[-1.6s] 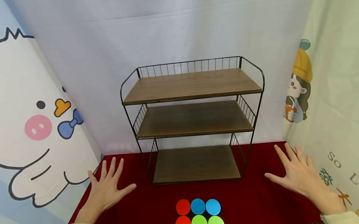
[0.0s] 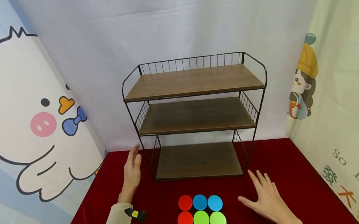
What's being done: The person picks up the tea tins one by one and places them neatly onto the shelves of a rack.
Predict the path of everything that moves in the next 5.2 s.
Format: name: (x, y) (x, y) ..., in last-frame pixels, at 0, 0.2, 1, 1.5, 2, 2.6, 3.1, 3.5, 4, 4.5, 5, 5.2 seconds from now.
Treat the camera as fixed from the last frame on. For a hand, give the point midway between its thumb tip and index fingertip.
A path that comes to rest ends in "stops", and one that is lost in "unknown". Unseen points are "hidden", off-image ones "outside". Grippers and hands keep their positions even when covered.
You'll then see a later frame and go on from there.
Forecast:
left hand: (139, 147) (139, 144) (146, 140) (148, 139) (148, 141) (147, 147) stops
right hand: (237, 179) (235, 181) (227, 181) (227, 181) (226, 181) (224, 183) (219, 186) (217, 190) (213, 193) (212, 195) (210, 197) (209, 198)

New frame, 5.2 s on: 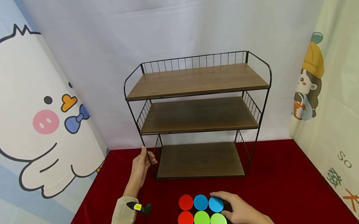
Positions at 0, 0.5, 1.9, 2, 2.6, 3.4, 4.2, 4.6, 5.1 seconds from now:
blue round tea tin: (216, 205) (216, 205) (221, 187) (221, 184) (225, 166) (236, 135) (240, 100) (231, 86) (234, 74)
right hand: (210, 198) (208, 199) (215, 181) (215, 179) (218, 163) (230, 136) (234, 102) (225, 87) (228, 76)

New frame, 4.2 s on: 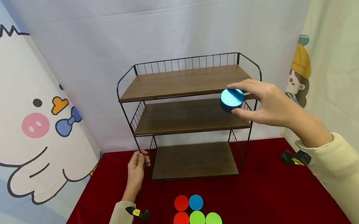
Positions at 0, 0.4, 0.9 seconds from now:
blue round tea tin: (232, 100) (223, 86) (225, 75)
right hand: (226, 102) (217, 88) (220, 77)

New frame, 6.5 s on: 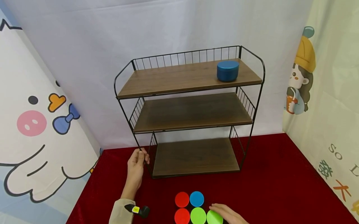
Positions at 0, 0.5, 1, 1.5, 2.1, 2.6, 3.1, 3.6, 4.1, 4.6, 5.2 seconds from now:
green round tea tin: (214, 218) (214, 218) (214, 218) (215, 218) (217, 217) (218, 211) (221, 194) (215, 182) (208, 176) (197, 162) (189, 151)
right hand: (207, 210) (205, 212) (205, 212) (206, 212) (208, 210) (211, 203) (214, 189) (209, 179) (202, 173) (193, 160) (185, 151)

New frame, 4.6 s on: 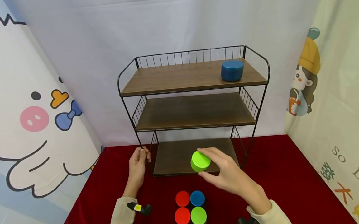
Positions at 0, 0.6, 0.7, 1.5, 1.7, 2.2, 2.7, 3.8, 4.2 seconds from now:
green round tea tin: (200, 162) (192, 151) (191, 149) (180, 131) (178, 127) (170, 111) (160, 91) (159, 76) (161, 75)
right hand: (195, 159) (188, 150) (187, 149) (176, 130) (175, 126) (168, 113) (158, 94) (157, 79) (159, 79)

